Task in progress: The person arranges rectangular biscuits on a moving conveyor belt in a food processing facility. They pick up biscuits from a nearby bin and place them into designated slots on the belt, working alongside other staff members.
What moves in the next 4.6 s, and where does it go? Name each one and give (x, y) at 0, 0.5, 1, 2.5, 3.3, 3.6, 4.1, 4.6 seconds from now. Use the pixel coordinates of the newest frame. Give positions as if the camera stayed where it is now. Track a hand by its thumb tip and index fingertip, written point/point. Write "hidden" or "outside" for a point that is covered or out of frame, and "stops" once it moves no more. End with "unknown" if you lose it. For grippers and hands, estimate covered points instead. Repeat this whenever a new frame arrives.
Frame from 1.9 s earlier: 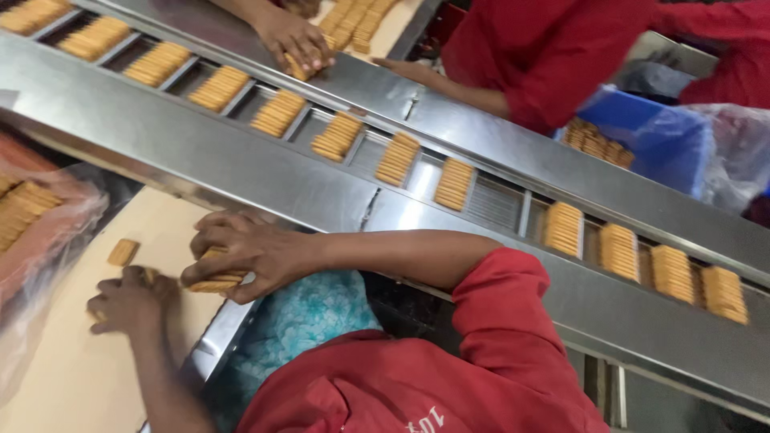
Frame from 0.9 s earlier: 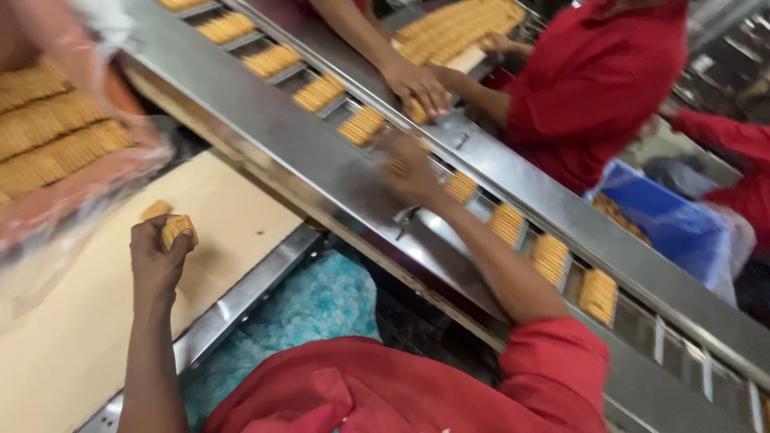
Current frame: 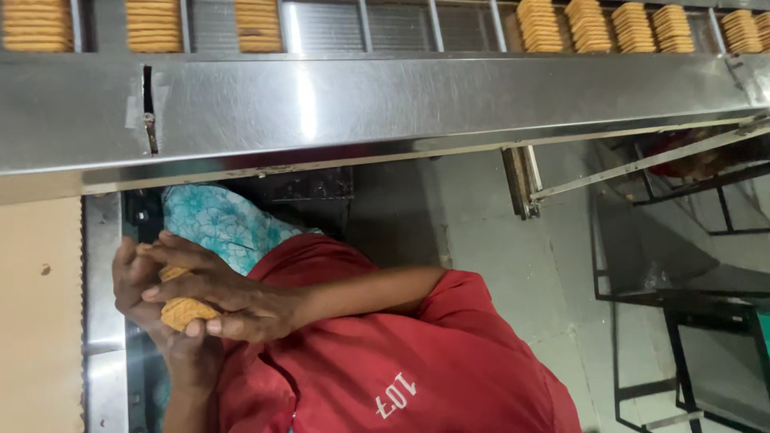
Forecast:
stack of biscuits: (186, 308) (188, 325) (121, 322) outside outside outside (32, 123) (225, 68)
stack of biscuits: hidden hidden hidden outside (59, 394) (47, 390) (41, 394) outside
left hand: (197, 325)/(137, 265) (188, 341)/(115, 271) (152, 317)/(124, 276) outside (88, 377)/(44, 388) (72, 377)/(56, 369) (73, 380)/(27, 384) (37, 392)/outside
right hand: (209, 324)/(156, 297) (185, 349)/(165, 328) (167, 370)/(117, 375) outside outside outside (60, 167)/(8, 163) (222, 88)/(209, 72)

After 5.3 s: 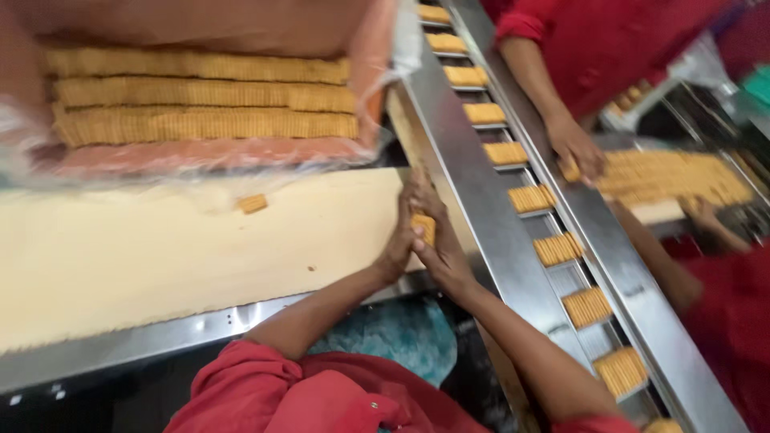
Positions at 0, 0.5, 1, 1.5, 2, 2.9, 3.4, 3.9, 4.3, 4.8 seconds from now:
stack of biscuits: (422, 227) (382, 245) (386, 247) (386, 243) (492, 167) hidden hidden hidden hidden hidden
stack of biscuits: hidden hidden (303, 93) (300, 233) (309, 238) (367, 197) (391, 162) (380, 156) stops
row of biscuits: hidden (404, 201) (404, 201) (404, 201) (404, 201) (395, 205) (389, 207) (390, 202) stops
left hand: (422, 225)/(413, 173) (312, 101)/(310, 80) (321, 98)/(315, 79) (317, 260)/(322, 239) (322, 247)/(316, 221) (362, 197)/(350, 152) (391, 224)/(371, 184) (391, 220)/(379, 195) (376, 236)/(370, 212) (362, 231)/(352, 217)
right hand: (411, 235)/(414, 199) (382, 259)/(371, 237) (381, 259)/(371, 234) (380, 269)/(368, 240) (480, 169)/(482, 155) (363, 209)/(360, 164) (387, 171)/(383, 148) (375, 167)/(373, 142) (374, 173)/(370, 145) (379, 179)/(371, 147)

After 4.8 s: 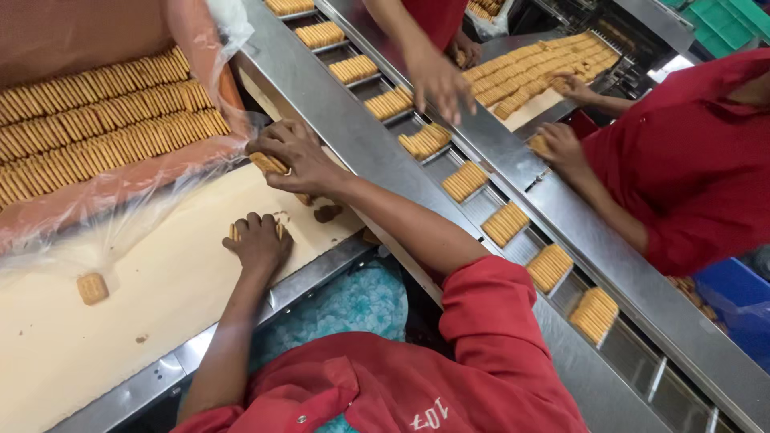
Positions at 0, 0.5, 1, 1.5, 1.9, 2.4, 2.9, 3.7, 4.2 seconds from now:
stack of biscuits: (269, 162) (281, 170) (316, 165) (497, 226) (443, 249) (424, 271) (369, 270) (378, 252) (374, 233)
stack of biscuits: (257, 231) (255, 238) (260, 234) (233, 233) (228, 234) (220, 247) (230, 243) (214, 251) (217, 240)
left hand: (286, 235)/(272, 225) (282, 245)/(267, 228) (291, 242)/(270, 223) (264, 245)/(245, 225) (258, 246)/(242, 228) (247, 256)/(233, 242) (262, 254)/(246, 235) (248, 253)/(234, 235) (251, 250)/(242, 231)
right hand: (272, 182)/(251, 151) (277, 187)/(261, 161) (301, 197)/(287, 173) (478, 237)/(474, 215) (423, 293)/(413, 275) (412, 317)/(393, 298) (368, 291)/(348, 275) (378, 267)/(355, 248) (373, 245)/(357, 225)

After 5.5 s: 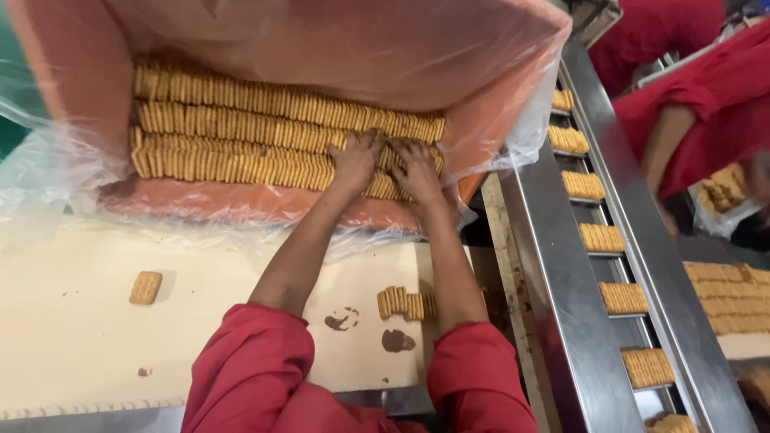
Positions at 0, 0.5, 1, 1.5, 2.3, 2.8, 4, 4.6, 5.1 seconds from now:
row of biscuits: (409, 304) (409, 304) (409, 304) (392, 304) (393, 311) (363, 298) (245, 122) hidden hidden
single biscuit: (146, 287) (146, 287) (219, 297) hidden hidden hidden hidden hidden hidden
small stack of biscuits: hidden hidden hidden hidden (472, 294) (472, 294) (472, 294) (472, 294) (449, 285)
left hand: (370, 157)/(382, 133) (167, 243)/(174, 228) (228, 304)/(211, 286) (331, 298)/(331, 290) (360, 326)/(362, 291) (343, 302)/(346, 270) (224, 128)/(236, 103) (448, 308)/(452, 264) (444, 298)/(450, 270)
right hand: (394, 164)/(393, 140) (415, 165)/(413, 146) (406, 276)/(401, 249) (428, 317)/(456, 285) (413, 328)/(418, 288) (388, 308)/(391, 271) (289, 139)/(274, 102) (448, 336)/(464, 313) (452, 350)/(463, 329)

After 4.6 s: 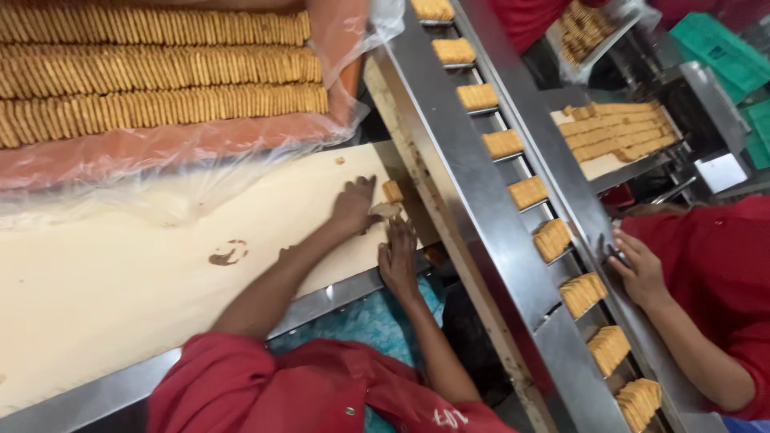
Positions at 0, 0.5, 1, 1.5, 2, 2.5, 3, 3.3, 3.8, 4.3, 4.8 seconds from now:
small stack of biscuits: (392, 191) (375, 200) hidden hidden hidden hidden hidden hidden hidden hidden hidden
small stack of biscuits: hidden hidden hidden hidden hidden hidden hidden hidden hidden outside (315, 238)
left hand: (379, 219)/(373, 178) (375, 213)/(374, 186) outside outside outside outside outside outside outside (28, 90)/(19, 74) (313, 232)/(316, 225)
right hand: (382, 242)/(392, 218) (391, 256)/(396, 235) (387, 260)/(398, 241) (389, 262)/(399, 242) (385, 260)/(396, 240) (384, 258)/(397, 238) (383, 256)/(394, 238) (384, 256)/(395, 238) (381, 247)/(393, 227) (378, 244)/(391, 224) (376, 237)/(394, 214)

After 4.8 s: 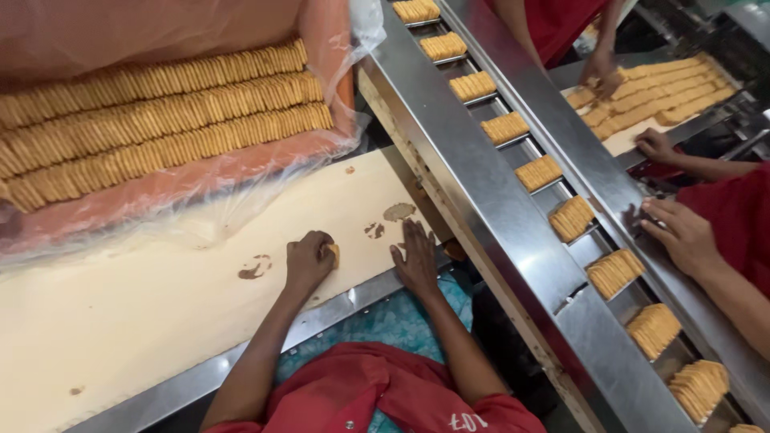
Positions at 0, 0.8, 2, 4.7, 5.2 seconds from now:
small stack of biscuits: (331, 254) (334, 255) (316, 266) (316, 259) (310, 251)
single biscuit: (454, 250) (431, 253) (360, 218) stops
left hand: (328, 249)/(330, 241) (334, 253)/(334, 244) (318, 258)/(316, 255) (311, 250)/(311, 245) (311, 248)/(311, 243)
right hand: (391, 244)/(406, 219) (434, 261)/(438, 244) (648, 230)/(633, 214) unknown

